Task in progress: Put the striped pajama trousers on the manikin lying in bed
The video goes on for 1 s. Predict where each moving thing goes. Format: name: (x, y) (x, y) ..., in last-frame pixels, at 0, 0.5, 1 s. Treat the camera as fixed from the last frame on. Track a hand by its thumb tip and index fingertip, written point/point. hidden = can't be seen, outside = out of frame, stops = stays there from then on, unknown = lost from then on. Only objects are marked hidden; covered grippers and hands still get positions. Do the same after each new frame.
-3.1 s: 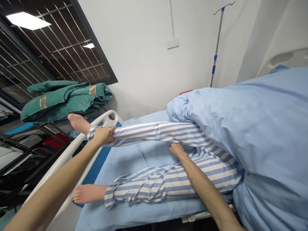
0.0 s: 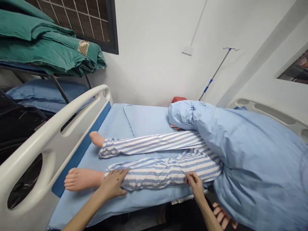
blue and white striped pajama trousers: (166, 162) (167, 159) (176, 163)
manikin's left leg: (149, 175) (142, 170) (157, 181)
left hand: (122, 182)/(129, 167) (105, 185)/(117, 171) (144, 185)/(145, 171)
right hand: (188, 173)/(189, 179) (199, 186)/(197, 186) (217, 180)/(203, 173)

